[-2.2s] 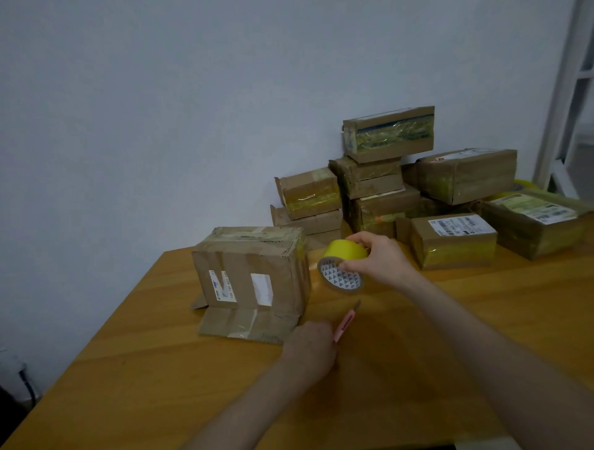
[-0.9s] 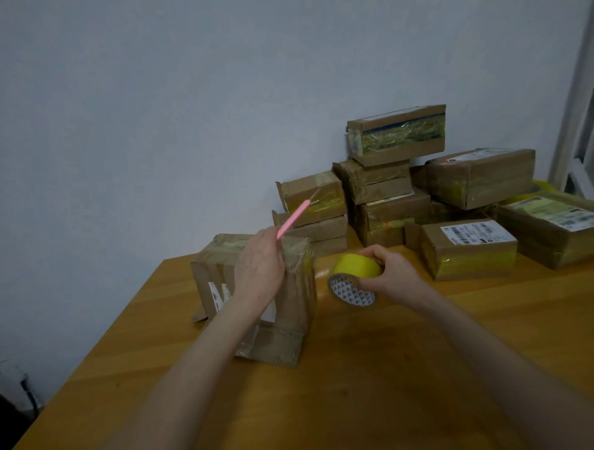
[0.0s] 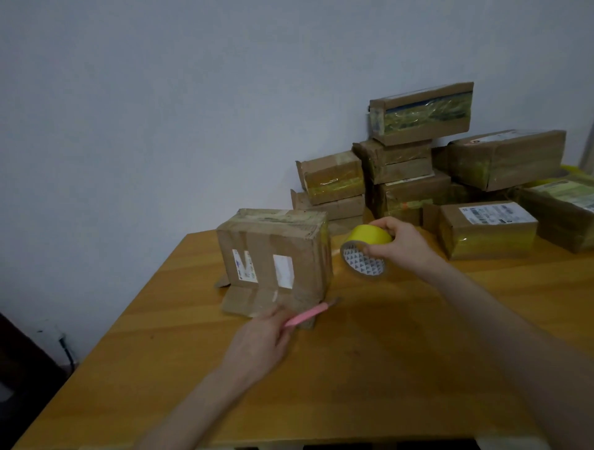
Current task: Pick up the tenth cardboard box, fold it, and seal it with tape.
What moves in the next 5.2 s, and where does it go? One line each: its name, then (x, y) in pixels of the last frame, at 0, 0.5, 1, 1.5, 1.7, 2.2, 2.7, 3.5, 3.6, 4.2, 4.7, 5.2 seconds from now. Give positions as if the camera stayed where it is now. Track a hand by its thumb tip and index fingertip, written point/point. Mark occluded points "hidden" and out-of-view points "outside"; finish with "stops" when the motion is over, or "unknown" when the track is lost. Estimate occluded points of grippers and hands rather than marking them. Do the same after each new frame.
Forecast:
yellow tape roll: (366, 251) (367, 255) (370, 256) (377, 266) (372, 271) (370, 272) (383, 268) (376, 267) (376, 268) (376, 266) (374, 262) (377, 261)
pink utility knife: (297, 319) (319, 334) (319, 334) (319, 334) (319, 334) (318, 317) (329, 232) (321, 239) (321, 239) (318, 240) (318, 237) (322, 228)
left hand: (297, 319)/(303, 308) (332, 242)/(322, 197) (320, 246)/(319, 211) (323, 248)/(319, 209) (326, 256)/(327, 237) (320, 311)/(309, 308) (330, 233)/(325, 224) (316, 249)/(308, 242) (315, 249)/(307, 241) (311, 250)/(309, 233) (309, 250)/(310, 228) (316, 237)/(312, 224)
right hand: (364, 252)/(368, 225) (365, 255)/(369, 229) (370, 260)/(370, 234) (370, 267)/(371, 240) (366, 271)/(369, 242) (365, 274)/(367, 244) (374, 249)/(377, 237) (359, 271)/(368, 241) (363, 271)/(373, 242) (369, 272)/(373, 241) (375, 262)/(381, 234) (376, 259)/(381, 229)

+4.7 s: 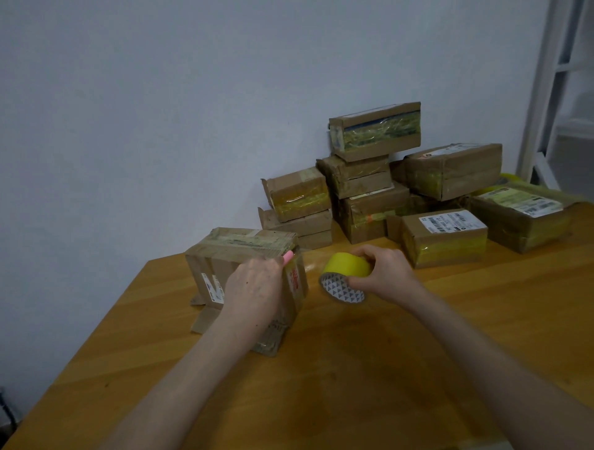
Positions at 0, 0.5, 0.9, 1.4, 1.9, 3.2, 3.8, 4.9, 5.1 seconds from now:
yellow tape roll: (344, 277) (347, 276) (347, 274) (342, 271) (341, 272) (382, 260) (396, 259) (392, 262) (405, 262)
pink utility knife: (286, 258) (288, 248) (293, 255) (293, 260) hidden (341, 341) stops
left hand: (278, 271)/(278, 248) (284, 258)/(279, 244) (292, 256)/(281, 260) (297, 251)/(280, 260) (297, 282)/(282, 286) (360, 235)/(363, 237) (370, 227)/(374, 231) (370, 241)/(372, 240) (381, 240)/(383, 238)
right hand: (344, 278)/(349, 249) (345, 275)/(348, 244) (344, 275)/(346, 241) (339, 274)/(337, 238) (336, 275)/(335, 240) (390, 291)/(399, 252) (404, 291)/(409, 251) (400, 289)/(403, 247) (413, 288)/(416, 244)

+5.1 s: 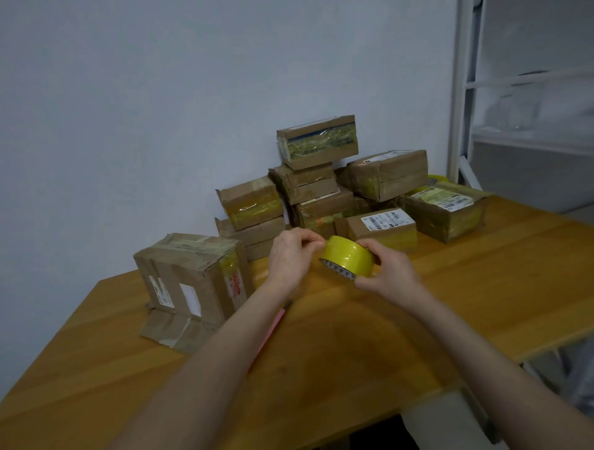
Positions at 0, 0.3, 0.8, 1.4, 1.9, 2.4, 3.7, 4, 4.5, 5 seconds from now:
yellow tape roll: (346, 258) (361, 266) (362, 305) (364, 293) stops
pink utility knife: (274, 327) (274, 327) (264, 342) (301, 333) (323, 349) stops
cardboard box with two torn white labels: (192, 287) (192, 287) (192, 287) (192, 287) (194, 291) (190, 292) (208, 297) (210, 296) (209, 297) (204, 297)
left hand: (321, 239)/(323, 237) (313, 240)/(303, 220) (269, 342)/(264, 332) (304, 337)/(301, 327) (197, 246)/(208, 243) (169, 243)/(158, 264) (172, 261)/(165, 262) (173, 256)/(158, 282) (173, 254)/(165, 274) (155, 270)/(161, 266)
right hand: (351, 280)/(353, 241) (361, 288)/(361, 246) (330, 281)/(337, 271) (308, 266)/(308, 259) (232, 248)/(255, 228) (201, 256)/(226, 232) (201, 258)/(217, 246) (205, 250)/(239, 255) (209, 249)/(238, 260) (204, 252)/(217, 263)

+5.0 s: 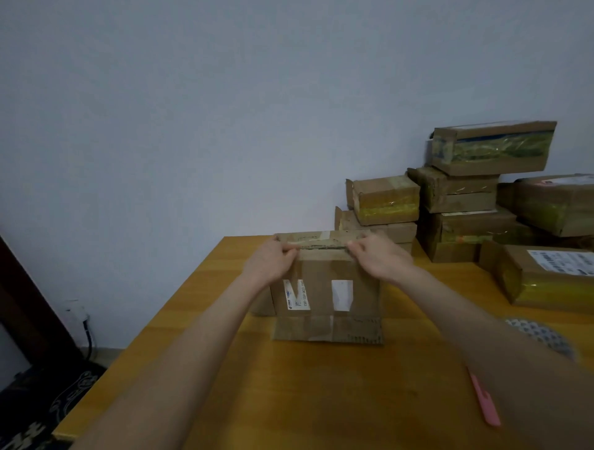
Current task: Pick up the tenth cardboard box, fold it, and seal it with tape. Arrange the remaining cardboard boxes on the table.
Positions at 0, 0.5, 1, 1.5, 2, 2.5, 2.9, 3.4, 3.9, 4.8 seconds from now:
cardboard box with two torn white labels: (326, 283) (288, 218) (265, 263) (268, 263) (244, 254) (234, 236) (236, 231) stops
small cardboard box with yellow tape: (383, 199) (383, 199) (383, 199) (383, 199) (383, 199) (383, 199) (379, 198) (366, 182) (307, 252) (296, 230)
cardboard box with black printed marks: (382, 233) (382, 233) (382, 233) (382, 233) (382, 233) (382, 233) (382, 233) (382, 233) (382, 233) (371, 227)
left hand: (296, 245)/(297, 242) (220, 189)/(238, 199) (219, 287)/(216, 274) (255, 262)/(239, 236) (212, 276)/(231, 245) (243, 230)/(247, 213) (353, 188)/(335, 183) (347, 179)/(330, 174) (298, 261)/(261, 233) (297, 229)/(297, 207)
right hand: (347, 241)/(352, 255) (340, 211)/(345, 203) (304, 272)/(318, 264) (325, 223)/(322, 226) (305, 212)/(308, 224) (308, 233)/(314, 238) (395, 185)/(412, 169) (382, 188)/(398, 178) (326, 246)/(350, 236) (365, 230)/(380, 216)

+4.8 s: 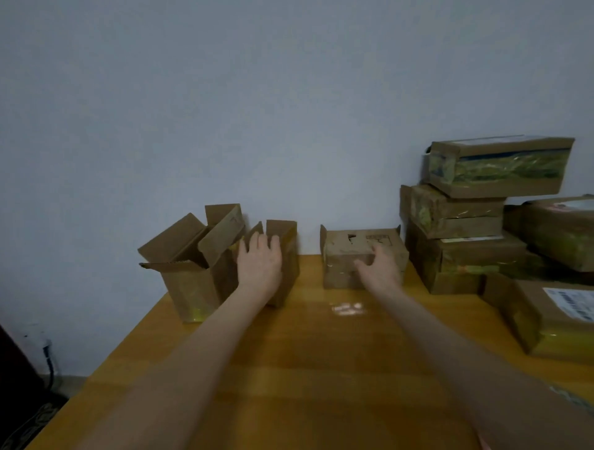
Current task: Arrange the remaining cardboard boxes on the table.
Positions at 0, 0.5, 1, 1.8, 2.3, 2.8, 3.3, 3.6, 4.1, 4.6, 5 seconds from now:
small cardboard box with yellow tape: (274, 260) (263, 254) stops
cardboard box with black printed marks: (362, 257) (362, 250) (369, 274) (316, 253) stops
cardboard box with blue-green tape stripe: (499, 166) (499, 166) (499, 166) (499, 166) (498, 166) (412, 194) (252, 317) (190, 333) (169, 321) (177, 322) (177, 322)
cardboard box with green print: (455, 213) (455, 213) (455, 213) (455, 213) (455, 213) (455, 213) (455, 213) (455, 213) (455, 213) (453, 209) (435, 196)
left hand: (276, 258)/(276, 232) (337, 256)/(328, 245) (347, 267)/(320, 220) (404, 206)/(388, 189) (475, 133)/(449, 150) (394, 201)/(363, 174) (188, 340)/(184, 332) (116, 347)/(124, 352) (186, 308)/(166, 284) (427, 212)/(406, 206) (436, 192)/(418, 199)
right hand: (354, 260)/(372, 243) (391, 254)/(399, 247) (390, 271)/(420, 280) (409, 207)/(407, 206) (555, 130)/(575, 144) (454, 225)/(474, 202) (296, 363)/(314, 344) (225, 373)/(232, 350) (269, 313)/(270, 288) (494, 211)/(518, 197) (491, 182)/(500, 189)

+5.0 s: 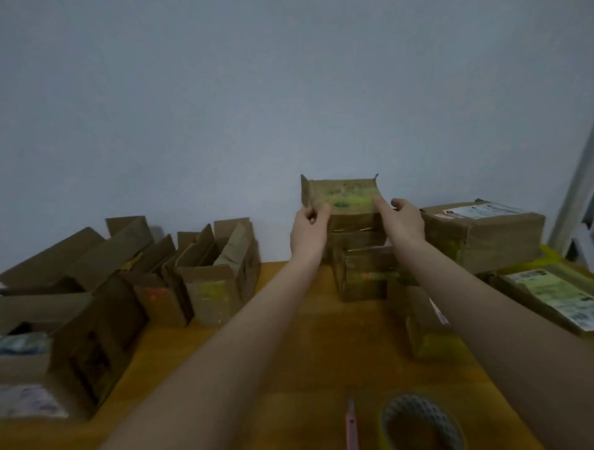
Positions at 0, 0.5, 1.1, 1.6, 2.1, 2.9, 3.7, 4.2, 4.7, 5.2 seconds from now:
cardboard box with green print: (342, 204) (209, 305) (143, 346) (141, 340) stops
cardboard box with yellow-white label: (364, 267) (364, 267) (364, 267) (368, 261) (312, 249) (289, 248) (286, 252) stops
small cardboard box with white barcode label: (432, 325) (432, 325) (432, 325) (432, 325) (432, 325) (432, 325) (410, 314) (329, 341) (297, 340) (272, 322)
left hand: (325, 203)/(316, 209) (158, 338)/(141, 312) (139, 385)/(109, 359) (343, 238)/(320, 243) (285, 276)/(271, 261) (280, 258)/(282, 222) (383, 297)/(362, 292) (313, 326)/(279, 260) (286, 335)/(290, 325) (264, 327)/(269, 308)
right hand: (377, 193)/(391, 198) (220, 343)/(246, 317) (222, 351)/(226, 318) (388, 248)/(406, 242) (331, 276)/(353, 263) (309, 276)/(318, 272) (421, 300)/(448, 299) (354, 297)/(368, 302) (345, 311)/(343, 330) (320, 297)/(316, 316)

